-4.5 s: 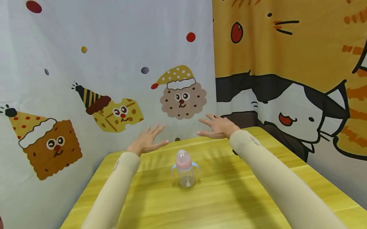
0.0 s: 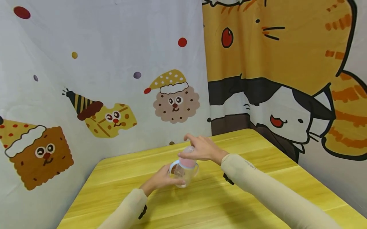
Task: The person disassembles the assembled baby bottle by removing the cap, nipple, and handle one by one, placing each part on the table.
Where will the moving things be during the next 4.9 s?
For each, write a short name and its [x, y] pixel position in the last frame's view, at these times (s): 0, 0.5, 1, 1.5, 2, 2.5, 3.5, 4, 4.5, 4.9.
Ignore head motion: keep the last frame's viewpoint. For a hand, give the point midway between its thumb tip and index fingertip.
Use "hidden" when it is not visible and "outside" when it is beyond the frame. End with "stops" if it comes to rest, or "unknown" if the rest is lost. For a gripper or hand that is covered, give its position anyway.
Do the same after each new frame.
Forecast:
clear baby bottle with pink nipple collar and blue handles: [185, 172] [185, 166] [183, 160] [181, 159] stops
clear dome bottle cap: [189, 153] [190, 148] [189, 142] [187, 141] [188, 142] [186, 140] [191, 141] [196, 142] [196, 142] [198, 139]
left hand: [186, 174] [187, 168] [185, 163] [183, 164] stops
right hand: [182, 149] [186, 151] [185, 146] [183, 145] [184, 145] [183, 144] [188, 145] [192, 145] [191, 145] [194, 141]

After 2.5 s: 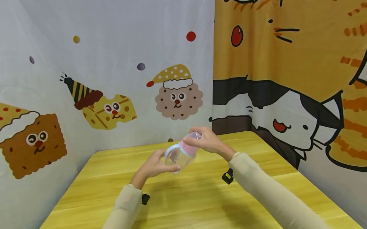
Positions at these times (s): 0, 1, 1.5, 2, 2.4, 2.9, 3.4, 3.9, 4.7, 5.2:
clear dome bottle cap: [193, 139] [197, 140] [201, 141] [201, 141] [204, 139] [207, 135] [210, 133] stops
right hand: [188, 143] [192, 144] [196, 144] [195, 144] [199, 140] [202, 136] [205, 133] [206, 132] stops

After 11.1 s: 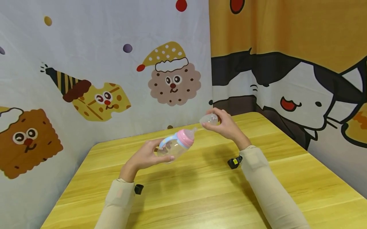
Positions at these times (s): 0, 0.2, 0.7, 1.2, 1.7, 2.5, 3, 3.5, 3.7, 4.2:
clear dome bottle cap: [209, 120] [210, 121] [209, 123] [211, 125] [211, 125] [210, 127] [210, 128] [211, 130] stops
right hand: [206, 120] [207, 121] [207, 123] [208, 125] [209, 125] [208, 128] [209, 128] [211, 130] stops

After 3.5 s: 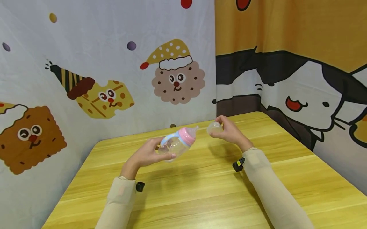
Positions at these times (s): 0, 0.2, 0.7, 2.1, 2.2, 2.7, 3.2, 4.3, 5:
clear dome bottle cap: [214, 129] [214, 129] [214, 132] [217, 136] [217, 136] [219, 135] stops

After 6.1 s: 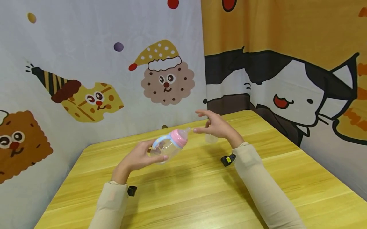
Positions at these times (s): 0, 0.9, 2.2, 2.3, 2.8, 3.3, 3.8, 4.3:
right hand: [196, 121] [191, 124] [181, 134] [179, 136] [176, 137] stops

